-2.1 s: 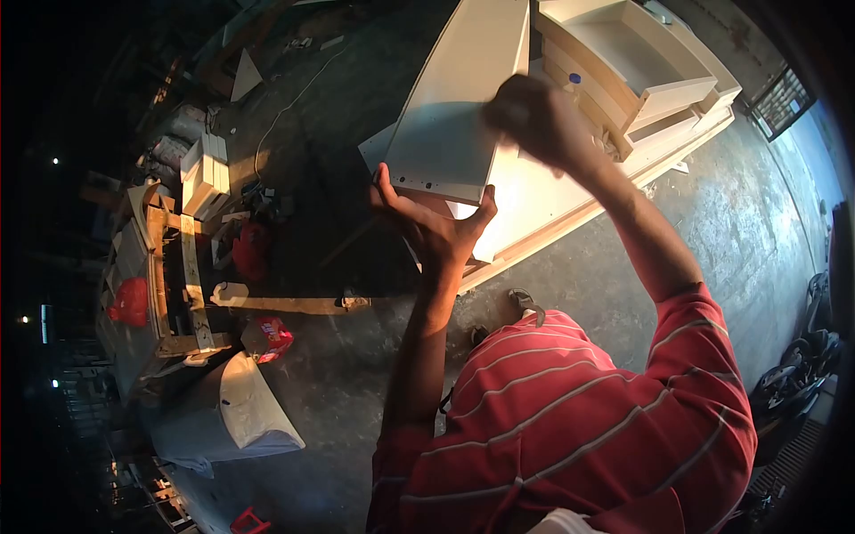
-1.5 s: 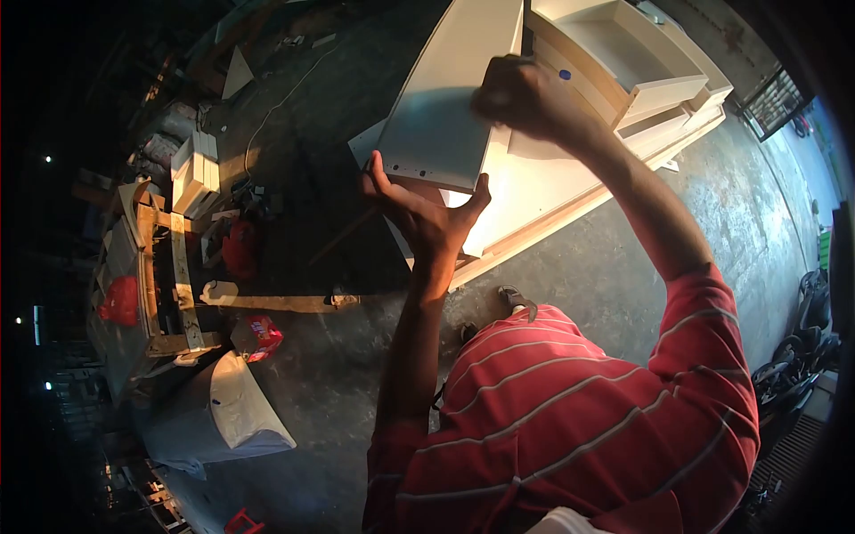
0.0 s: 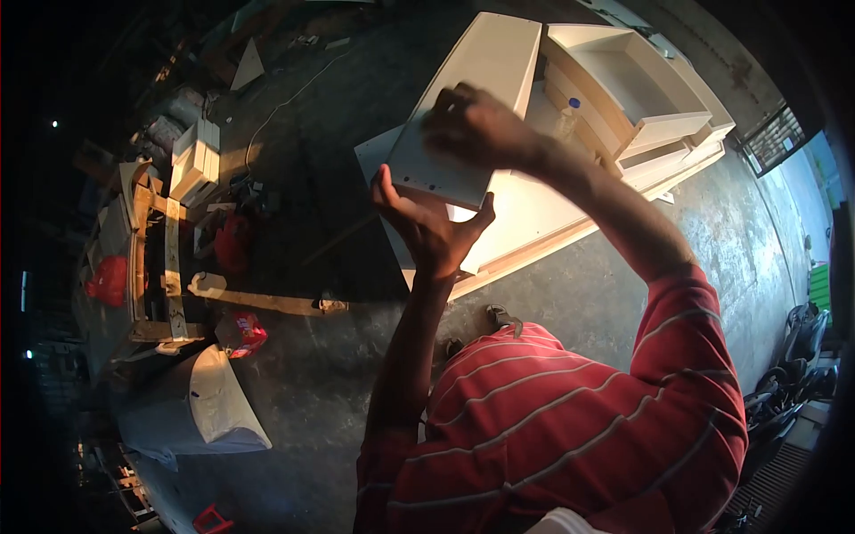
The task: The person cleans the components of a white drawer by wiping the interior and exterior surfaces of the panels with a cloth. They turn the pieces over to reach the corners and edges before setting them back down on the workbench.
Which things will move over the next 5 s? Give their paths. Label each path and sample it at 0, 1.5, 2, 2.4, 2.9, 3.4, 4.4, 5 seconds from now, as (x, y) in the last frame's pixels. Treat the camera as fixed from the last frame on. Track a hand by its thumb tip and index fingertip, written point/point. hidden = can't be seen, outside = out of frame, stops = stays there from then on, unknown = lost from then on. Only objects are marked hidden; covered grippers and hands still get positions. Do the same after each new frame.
white wooden drawer: (465, 120) (503, 120) (494, 128) stops
off-white wiping cloth: (441, 144) (540, 90) (435, 253) (439, 258) (437, 248) stops
left hand: (490, 196)/(382, 165) (488, 176)/(413, 122) (499, 143)/(428, 85) (497, 143)/(429, 88) (506, 143)/(437, 87) (504, 143)/(440, 87) (502, 143)/(439, 86) (498, 138)/(437, 86)
right hand: (436, 141)/(428, 132) (563, 85)/(552, 77) (443, 259)/(438, 254) (455, 269)/(447, 266) (447, 261)/(443, 261) (449, 259)/(436, 253) (451, 263)/(446, 263) (449, 259)/(434, 258)

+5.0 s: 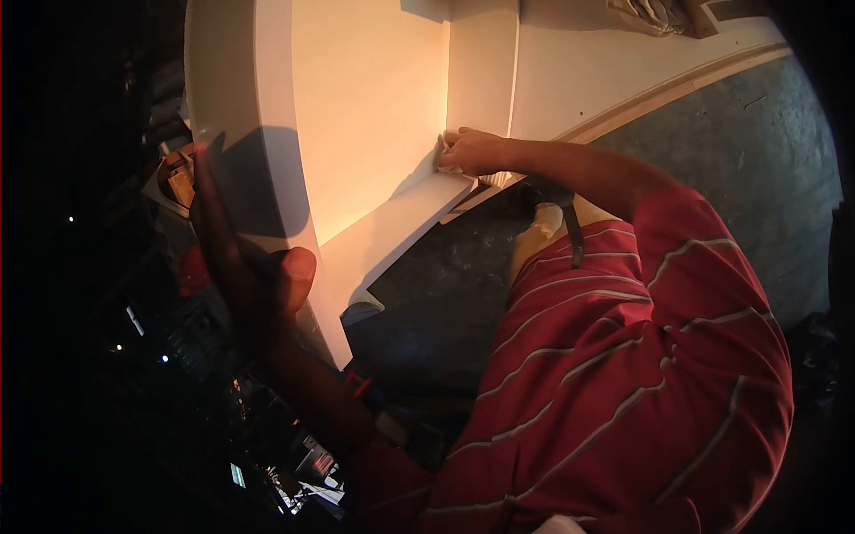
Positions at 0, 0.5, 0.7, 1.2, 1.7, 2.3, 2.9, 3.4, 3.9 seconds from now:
white wooden drawer: (350, 127) (346, 84) (356, 64) (364, 30) (347, 38) (337, 45) (329, 22) (310, 67) (340, 61)
off-white wiping cloth: (449, 155) (459, 71) (472, 11) (457, 9) (457, 10) outside (458, 103) (457, 93) hidden
left hand: (301, 256)/(200, 143) (301, 260)/(196, 151) (316, 257)/(198, 148) (318, 258)/(199, 139) (316, 255)/(192, 149) (312, 247)/(197, 144) (316, 247)/(192, 145) (311, 242)/(193, 142) (309, 238)/(191, 140)
right hand: (462, 164)/(443, 167) (466, 64)/(458, 67) outside outside outside outside (477, 129)/(463, 111) (460, 123)/(452, 104) (232, 132)/(212, 81)

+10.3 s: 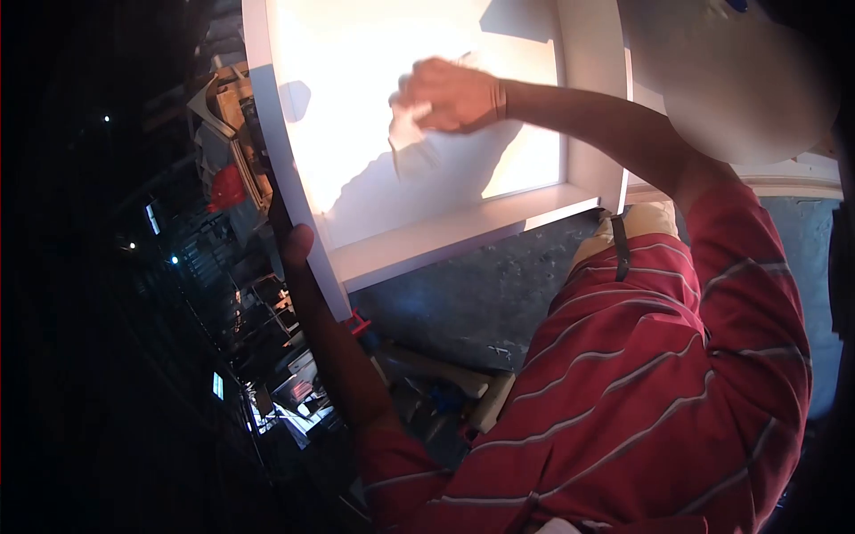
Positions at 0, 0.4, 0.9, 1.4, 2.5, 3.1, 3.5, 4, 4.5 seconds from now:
white wooden drawer: (427, 120) (431, 102) (431, 94) (438, 90) (474, 81) (388, 101) (297, 127) (363, 101) (414, 105)
off-white wiping cloth: (412, 139) (382, 192) (382, 187) (480, 28) (629, 109) (596, 76) (539, 67) (536, 109) (546, 115)
left hand: (276, 222)/(286, 195) (277, 212)/(285, 182) (280, 215)/(283, 181) (300, 236)/(275, 179) (366, 256)/(287, 129) unknown
right hand: (423, 145)/(409, 137) (408, 202)/(388, 204) (399, 203)/(377, 192) (480, 63)/(480, 39) (618, 90)/(636, 78) (576, 66)/(589, 41) (520, 55)/(539, 36) (522, 97)/(541, 76) (533, 101)/(554, 91)

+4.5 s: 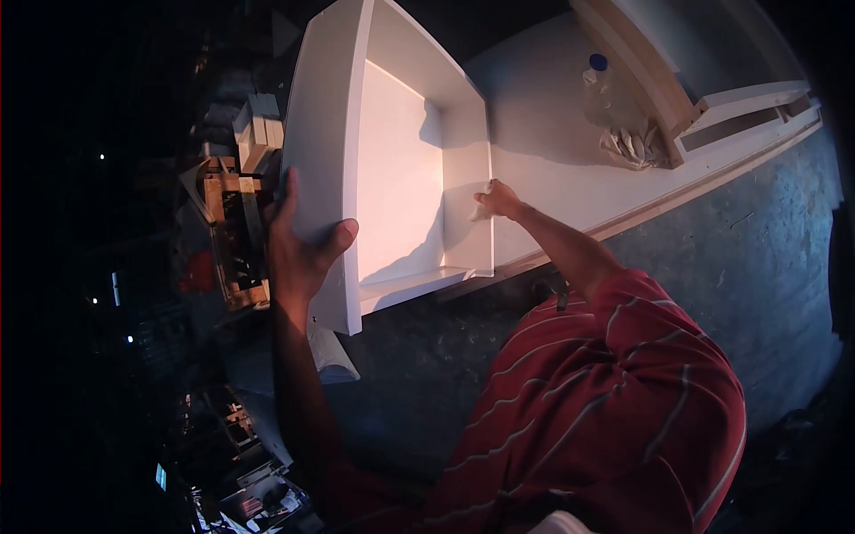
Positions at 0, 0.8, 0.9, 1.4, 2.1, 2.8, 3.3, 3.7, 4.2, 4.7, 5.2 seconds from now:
white wooden drawer: (387, 180) (372, 163) (375, 157) (364, 152) (374, 162) (368, 150) (361, 156) (373, 179) (371, 190) stops
off-white wiping cloth: (484, 203) (438, 133) (446, 137) (469, 140) (457, 138) (457, 137) (482, 140) (455, 144) (460, 240) (455, 238) (476, 239)
left hand: (358, 224)/(295, 169) (367, 241)/(304, 178) (369, 245)/(305, 180) (375, 236)/(301, 183) (359, 237)/(298, 199) (375, 230)/(301, 183) (373, 232)/(305, 181) (370, 233)/(310, 176) (366, 234)/(309, 174) stops
right hand: (472, 192)/(489, 184) (446, 133)/(444, 121) (446, 128)/(443, 117) (479, 125)/(481, 126) (452, 120)/(455, 119) (459, 122)/(441, 106) (487, 123)/(484, 115) (454, 134)/(452, 124) (464, 251)/(455, 256) (454, 243)/(452, 249) (469, 237)/(467, 243)

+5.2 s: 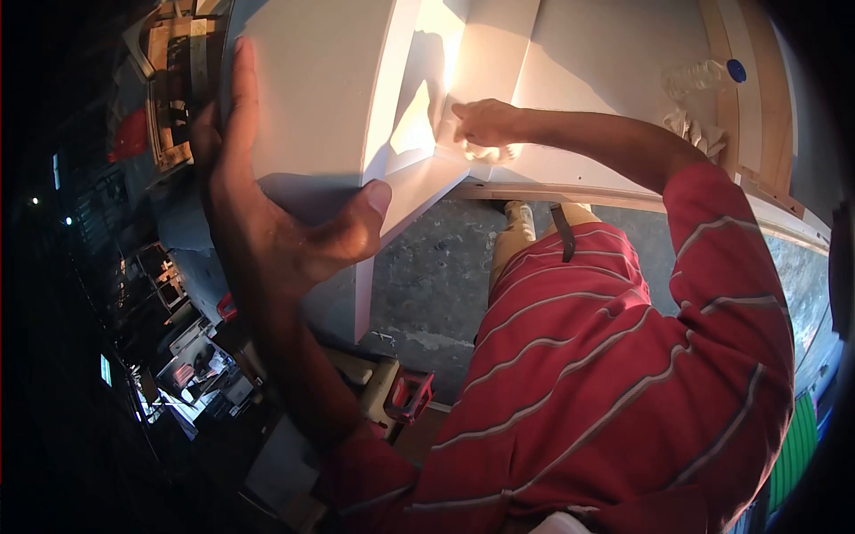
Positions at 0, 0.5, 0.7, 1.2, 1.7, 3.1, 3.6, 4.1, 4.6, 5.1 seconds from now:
white wooden drawer: (381, 93) (381, 94) (381, 99) (385, 94) (402, 34) (384, 20) (394, 56) (487, 77) (486, 73) (493, 66)
off-white wiping cloth: (476, 144) (487, 166) (489, 162) (479, 113) (479, 37) (489, 108) (539, 88) (624, 107) (633, 94) outside
left hand: (357, 189)/(254, 37) (356, 183)/(254, 41) (354, 181)/(251, 40) (363, 184)/(256, 34) (374, 190)/(247, 43) (236, 158)/(197, 57) (220, 130)/(244, 120) (377, 134)/(392, 127) (389, 129)/(394, 126) (402, 131)/(382, 115)
right hand: (469, 140)/(462, 145) (489, 164)/(483, 163) (487, 162)/(480, 159) (477, 89)/(471, 83) (492, 34)/(479, 16) (481, 101)/(506, 99) (544, 81)/(559, 78) (622, 97)/(641, 88) (633, 84)/(655, 84) outside

